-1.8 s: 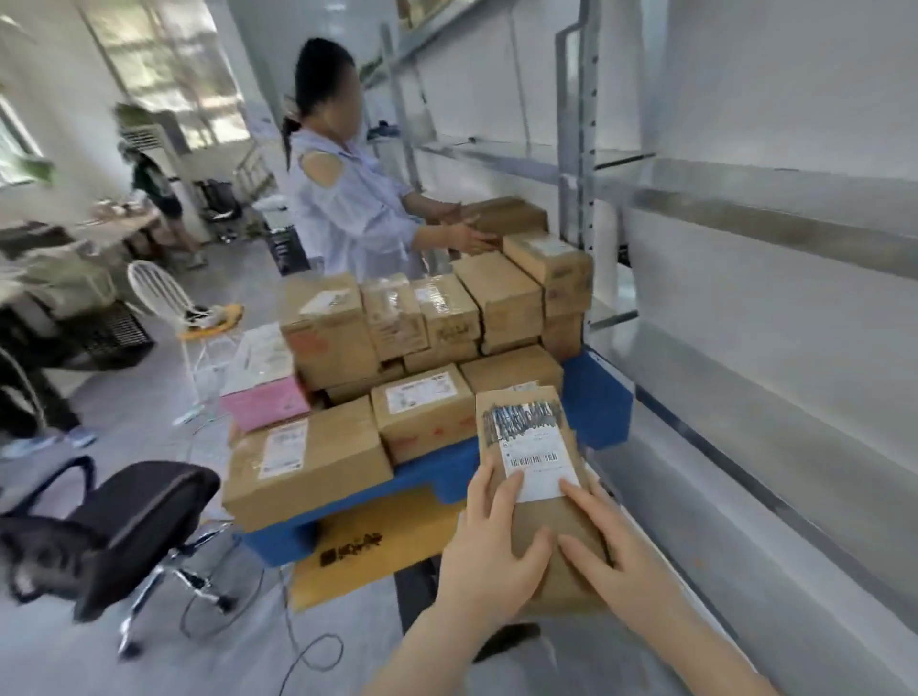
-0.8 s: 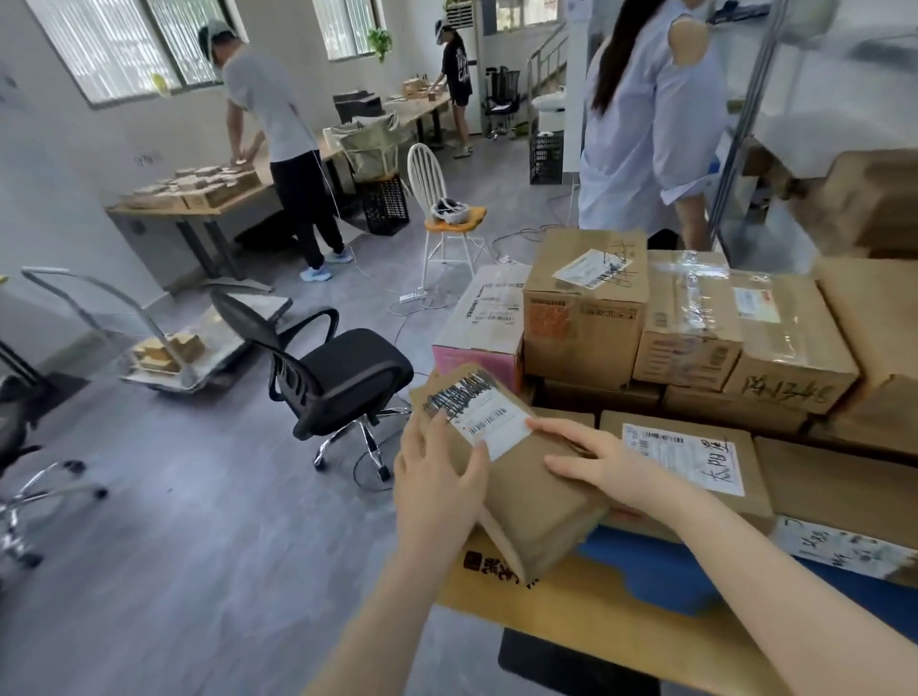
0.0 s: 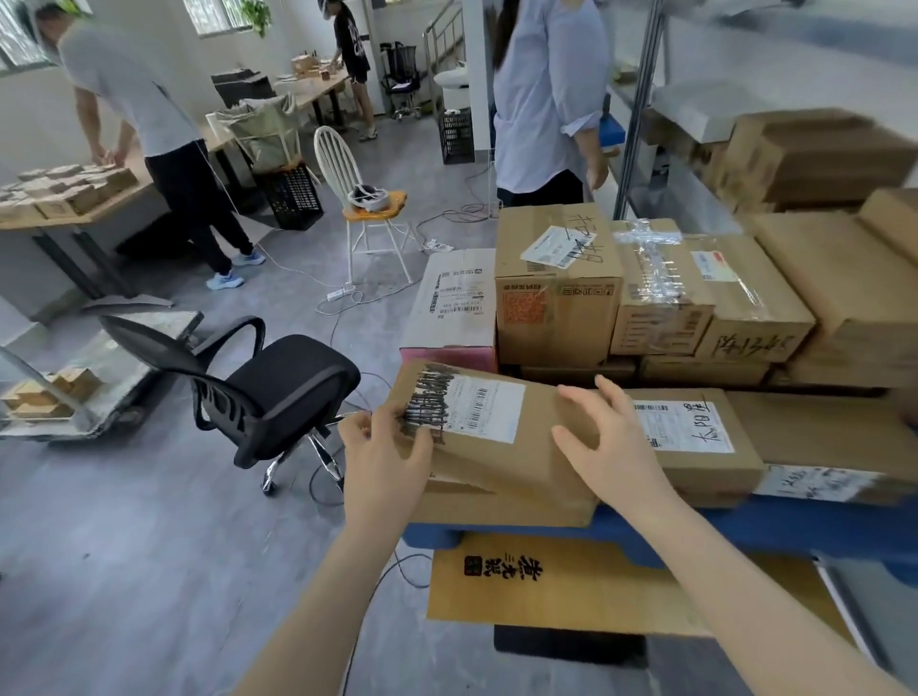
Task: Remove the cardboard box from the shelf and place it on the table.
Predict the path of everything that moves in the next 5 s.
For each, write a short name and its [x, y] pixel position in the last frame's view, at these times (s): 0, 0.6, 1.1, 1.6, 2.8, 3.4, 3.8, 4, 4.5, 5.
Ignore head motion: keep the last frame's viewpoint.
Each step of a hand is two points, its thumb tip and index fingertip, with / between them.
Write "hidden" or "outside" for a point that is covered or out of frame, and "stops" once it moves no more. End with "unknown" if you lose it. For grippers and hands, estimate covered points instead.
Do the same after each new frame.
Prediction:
long cardboard box with scribbled-out label: [491, 438] [487, 412] [480, 408] stops
left hand: [423, 428]/[405, 406] [439, 411]/[432, 376] [563, 415]/[564, 365] outside unknown
right hand: [555, 427]/[555, 387] [531, 409]/[532, 376] [648, 433]/[659, 393] unknown

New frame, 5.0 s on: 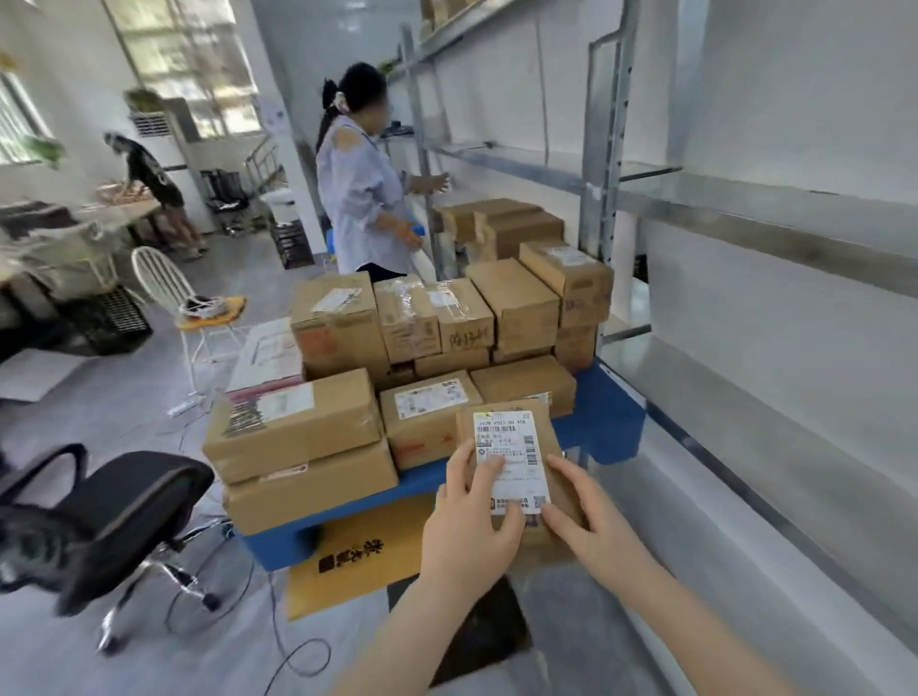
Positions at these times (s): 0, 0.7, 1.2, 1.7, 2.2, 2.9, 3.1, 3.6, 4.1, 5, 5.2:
small cardboard box with white and yellow label: [514, 471] [441, 367] [433, 366] [429, 371] [433, 372] [419, 368] stops
left hand: [520, 501]/[504, 455] [445, 385]/[428, 363] [401, 355]/[388, 338] [400, 366]/[392, 354] [391, 374]/[392, 369] [382, 369]/[380, 354] [321, 341]/[317, 324] [320, 331]/[306, 307] [323, 335]/[312, 313] [397, 334]/[392, 303] [434, 386]/[433, 351]
right hand: [539, 503]/[545, 455] [459, 380]/[456, 351] [452, 366]/[442, 345] [441, 381]/[432, 364] [457, 360]/[450, 343] [434, 355]/[431, 340] [426, 336]/[424, 315] [364, 331]/[353, 298] [354, 328]/[347, 306] [438, 320]/[448, 315] [441, 342]/[455, 327]

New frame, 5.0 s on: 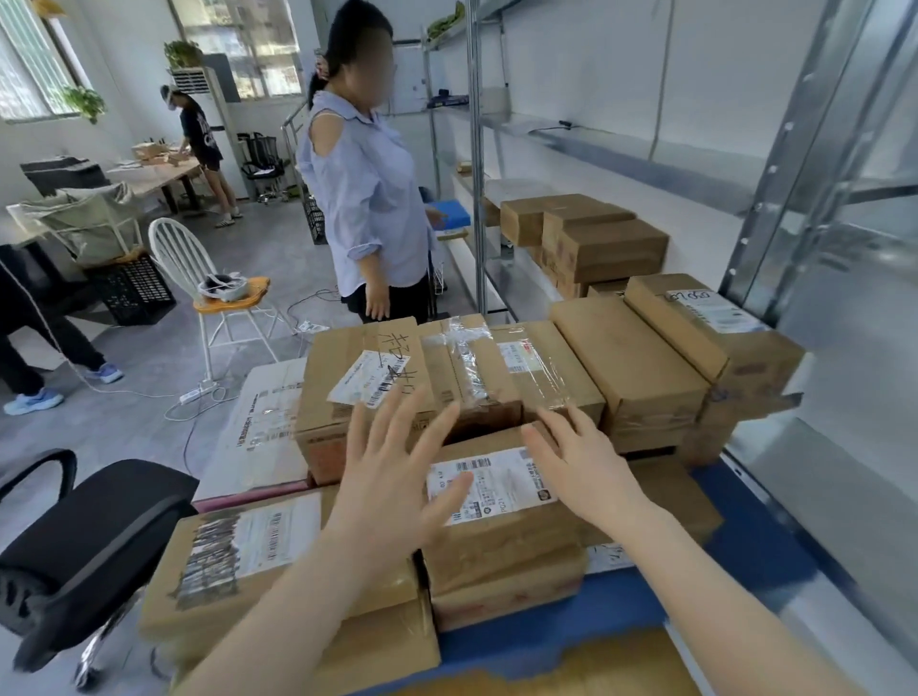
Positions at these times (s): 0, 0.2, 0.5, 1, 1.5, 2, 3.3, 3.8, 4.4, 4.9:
left hand: [465, 467]/[457, 402] [517, 550]/[514, 475] [539, 505]/[534, 441] [592, 400]/[573, 363] [596, 394]/[579, 363] [539, 401]/[535, 371] [258, 521]/[232, 479] [388, 444]/[372, 391] [414, 432]/[404, 384] [418, 431]/[410, 383]
right hand: [528, 428]/[535, 404] [529, 463]/[544, 425] [579, 412]/[588, 375] [611, 422]/[607, 356] [645, 361]/[641, 318] [673, 358]/[663, 327] [518, 481]/[517, 443] [468, 398]/[455, 353] [475, 413]/[455, 380] [496, 410]/[472, 391]

